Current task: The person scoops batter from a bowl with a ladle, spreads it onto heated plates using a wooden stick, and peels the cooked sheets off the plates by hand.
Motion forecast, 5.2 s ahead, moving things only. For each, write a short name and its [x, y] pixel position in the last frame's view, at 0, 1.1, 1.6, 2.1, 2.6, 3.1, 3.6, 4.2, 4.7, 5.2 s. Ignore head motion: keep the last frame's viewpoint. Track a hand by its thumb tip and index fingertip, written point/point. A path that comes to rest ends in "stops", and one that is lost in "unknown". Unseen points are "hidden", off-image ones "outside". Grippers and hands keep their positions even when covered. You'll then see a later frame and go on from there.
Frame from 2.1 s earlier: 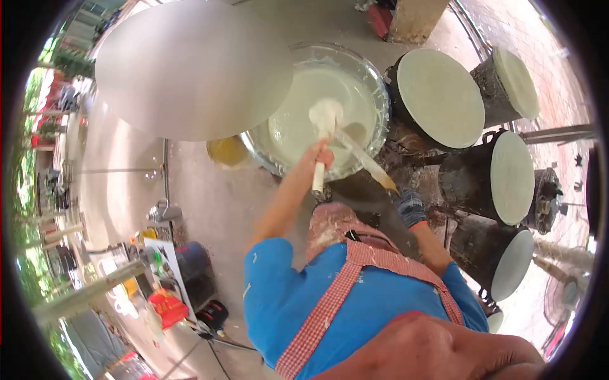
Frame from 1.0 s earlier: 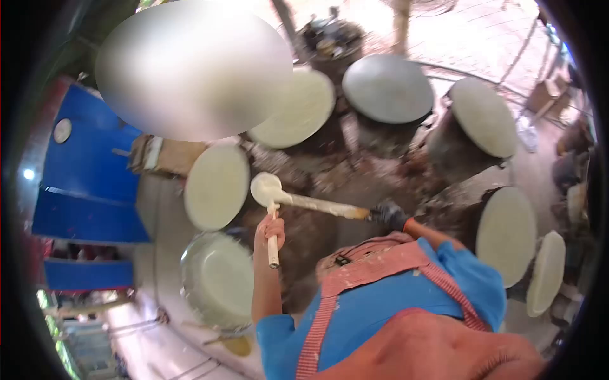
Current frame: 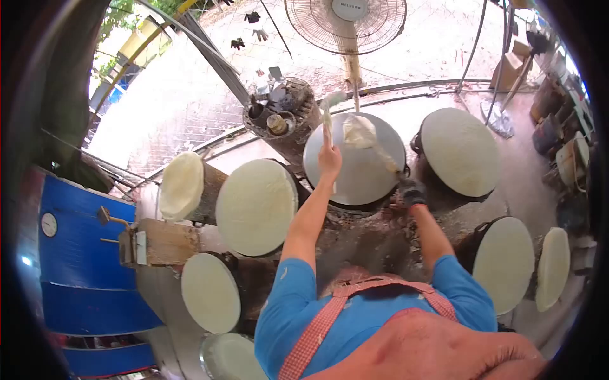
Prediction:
metal ladle with white handle: [327, 129] [307, 211] [312, 229] [317, 251] [311, 262] [310, 276] [299, 286] [284, 315] [307, 299] [307, 292]
long flat wooden stick: [383, 155] [390, 138] [358, 151] [359, 169] [360, 166] [366, 155] [425, 185] [362, 206] [372, 210] [404, 155]
left hand: [334, 151]/[326, 131] [312, 233]/[303, 212] [324, 248]/[307, 233] [330, 266]/[313, 256] [328, 275]/[309, 266] [328, 288]/[309, 282] [310, 301]/[297, 289] [287, 336]/[289, 319] [306, 319]/[312, 322] unknown
right hand: [400, 182]/[403, 180] [400, 161]/[398, 159] [391, 157]/[390, 161] [399, 156]/[395, 156] [402, 155]/[394, 155] [402, 143]/[401, 145] [454, 215]/[448, 214] [376, 231]/[376, 227] [391, 231]/[396, 226] [416, 182]/[416, 180]

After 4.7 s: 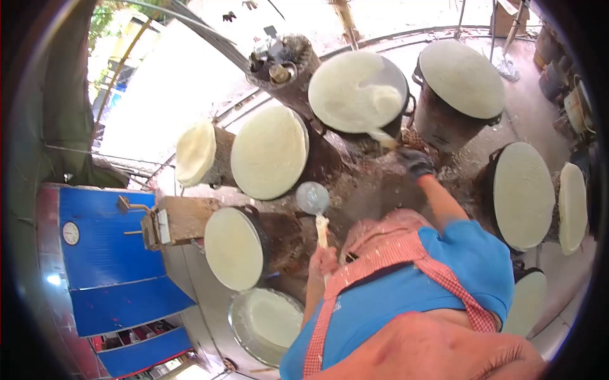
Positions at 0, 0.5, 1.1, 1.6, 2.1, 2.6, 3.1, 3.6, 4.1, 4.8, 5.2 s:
metal ladle with white handle: [322, 226] [322, 220] [322, 214] [316, 198] [332, 121] [324, 176] [310, 254] [304, 322] [299, 301] [296, 307] [290, 327]
long flat wooden stick: [378, 135] [401, 82] [397, 99] [372, 81] [400, 98] [342, 137] [280, 216] [275, 233] [271, 249] [279, 254] [259, 283]
right hand: [399, 154]/[404, 150] [417, 105]/[417, 105] [409, 117]/[405, 119] [403, 100]/[402, 97] [427, 129]/[425, 121] [398, 160]/[394, 147] [328, 204]/[321, 195] outside [302, 242]/[293, 234] [306, 233]/[300, 222] [270, 262]/[259, 259]

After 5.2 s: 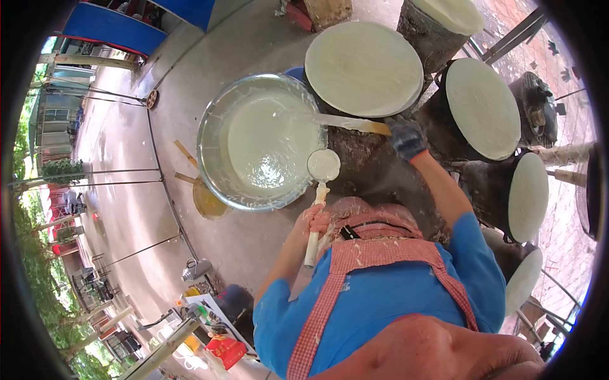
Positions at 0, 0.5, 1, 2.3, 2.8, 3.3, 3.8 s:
metal ladle with white handle: [321, 196] [320, 190] [374, 143] [272, 178] [274, 174] [115, 198] [203, 195]
long flat wooden stick: [352, 123] [318, 42] outside [294, 133] [304, 157] [198, 92] [297, 150]
thin round pale cooked sheet: [364, 69] [361, 50] outside [444, 2] stops
left hand: [319, 203]/[317, 212] [318, 200]/[316, 208] [372, 158]/[379, 146] [278, 181]/[279, 179] [278, 173]/[275, 178] [126, 210]/[125, 203] [203, 197]/[201, 210]
right hand: [393, 137]/[391, 120] [381, 54]/[386, 51] outside [315, 119]/[314, 111] [331, 152]/[335, 145] [275, 89]/[271, 69] [339, 161]/[339, 151]

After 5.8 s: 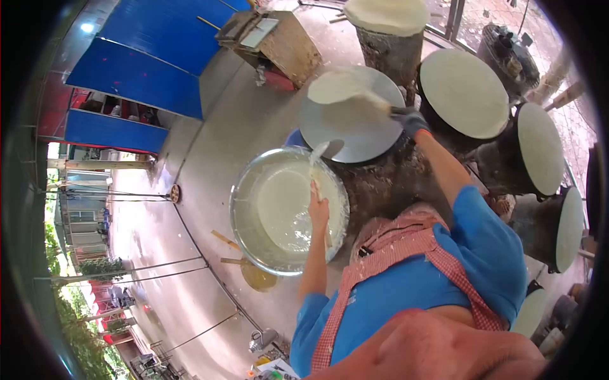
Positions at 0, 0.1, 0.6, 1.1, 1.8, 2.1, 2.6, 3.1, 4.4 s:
metal ladle with white handle: [314, 180] [314, 181] [320, 177] [322, 199] [340, 231] [345, 237] [345, 249] [331, 262] [360, 233]
long flat wooden stick: [366, 97] [371, 97] [352, 113] [363, 96] [359, 121] [340, 116] [349, 129] [379, 161] [389, 148]
left hand: [324, 202]/[311, 183] [323, 198]/[309, 180] [335, 198]/[316, 183] [342, 208]/[321, 204] [360, 237]/[352, 236] [363, 241]/[356, 240] [363, 255]/[358, 255] [340, 270]/[337, 269] [364, 249]/[366, 243]
right hand: [387, 116]/[382, 120] [386, 120]/[385, 123] [388, 118]/[385, 118] [390, 95]/[388, 98] [384, 94]/[383, 97] [367, 90]/[366, 93] [375, 91]/[374, 93] [416, 184]/[414, 179] [422, 157]/[419, 152]

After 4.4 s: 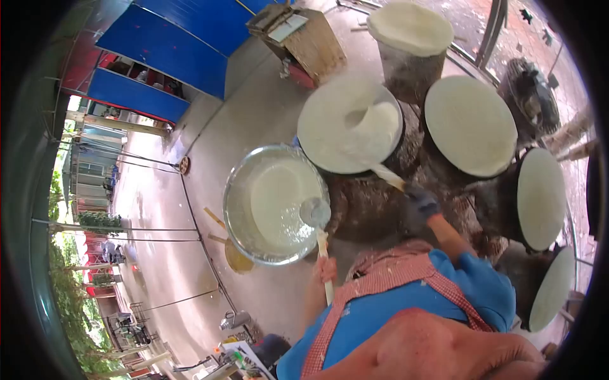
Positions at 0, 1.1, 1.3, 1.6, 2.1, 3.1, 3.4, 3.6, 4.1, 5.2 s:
metal ladle with white handle: [323, 242] [300, 239] [301, 223] [311, 174] [320, 191] [401, 241] [394, 244] [392, 246] [366, 228] [359, 183]
long flat wooden stick: [376, 167] [396, 100] [370, 126] [380, 138] [376, 174] [440, 168] [443, 151] [448, 91] [503, 3] outside
thin round pale cooked sheet: [470, 125] [470, 125] [470, 125] [470, 125] [470, 125] [470, 124] [471, 121] [467, 102] [516, 61] [412, 18]
left hand: [323, 257]/[326, 252] [299, 247]/[298, 256] [302, 230]/[300, 238] [315, 180]/[312, 188] [328, 194]/[327, 206] [395, 249]/[405, 243] [390, 254]/[399, 247] [387, 256]/[396, 248] [364, 240]/[361, 251] [361, 196]/[363, 184]
right hand: [406, 183]/[406, 177] [410, 137]/[409, 134] [400, 143]/[400, 137] [420, 160]/[418, 154] [401, 204]/[399, 193] [483, 179]/[480, 166] [488, 153]/[487, 149] [499, 109]/[497, 102] [532, 36]/[531, 33] [452, 15]/[449, 20]

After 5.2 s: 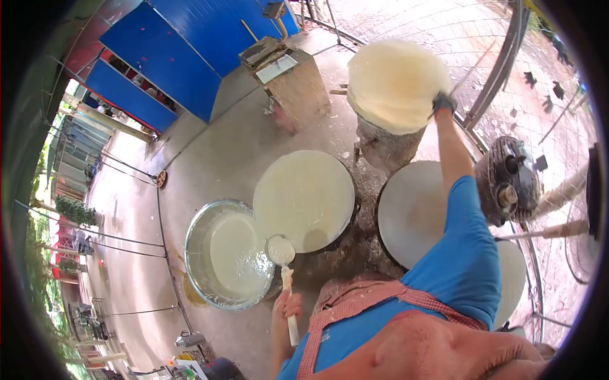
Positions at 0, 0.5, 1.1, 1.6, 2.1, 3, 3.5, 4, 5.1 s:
metal ladle with white handle: [286, 279] [279, 286] [240, 286] [242, 280] [120, 301] [333, 322] [447, 226] [424, 189] [362, 248]
long flat wooden stick: [468, 72] [441, 86] [242, 265] [262, 276] [164, 257] [375, 327] [471, 270] [471, 238] [467, 222]
left hand: [286, 291]/[290, 281] [277, 301]/[281, 291] [243, 287]/[245, 288] [245, 280]/[244, 284] [132, 310]/[130, 304] [326, 318]/[336, 323] [445, 243]/[446, 226] [423, 207]/[425, 182] [351, 264]/[358, 246]
right hand: [442, 90]/[437, 95] [430, 114]/[436, 120] [253, 256]/[256, 251] [280, 282]/[284, 274] [208, 281]/[209, 267] [391, 356]/[397, 351] [460, 311]/[470, 300] [461, 269]/[463, 266] [460, 253]/[461, 249]

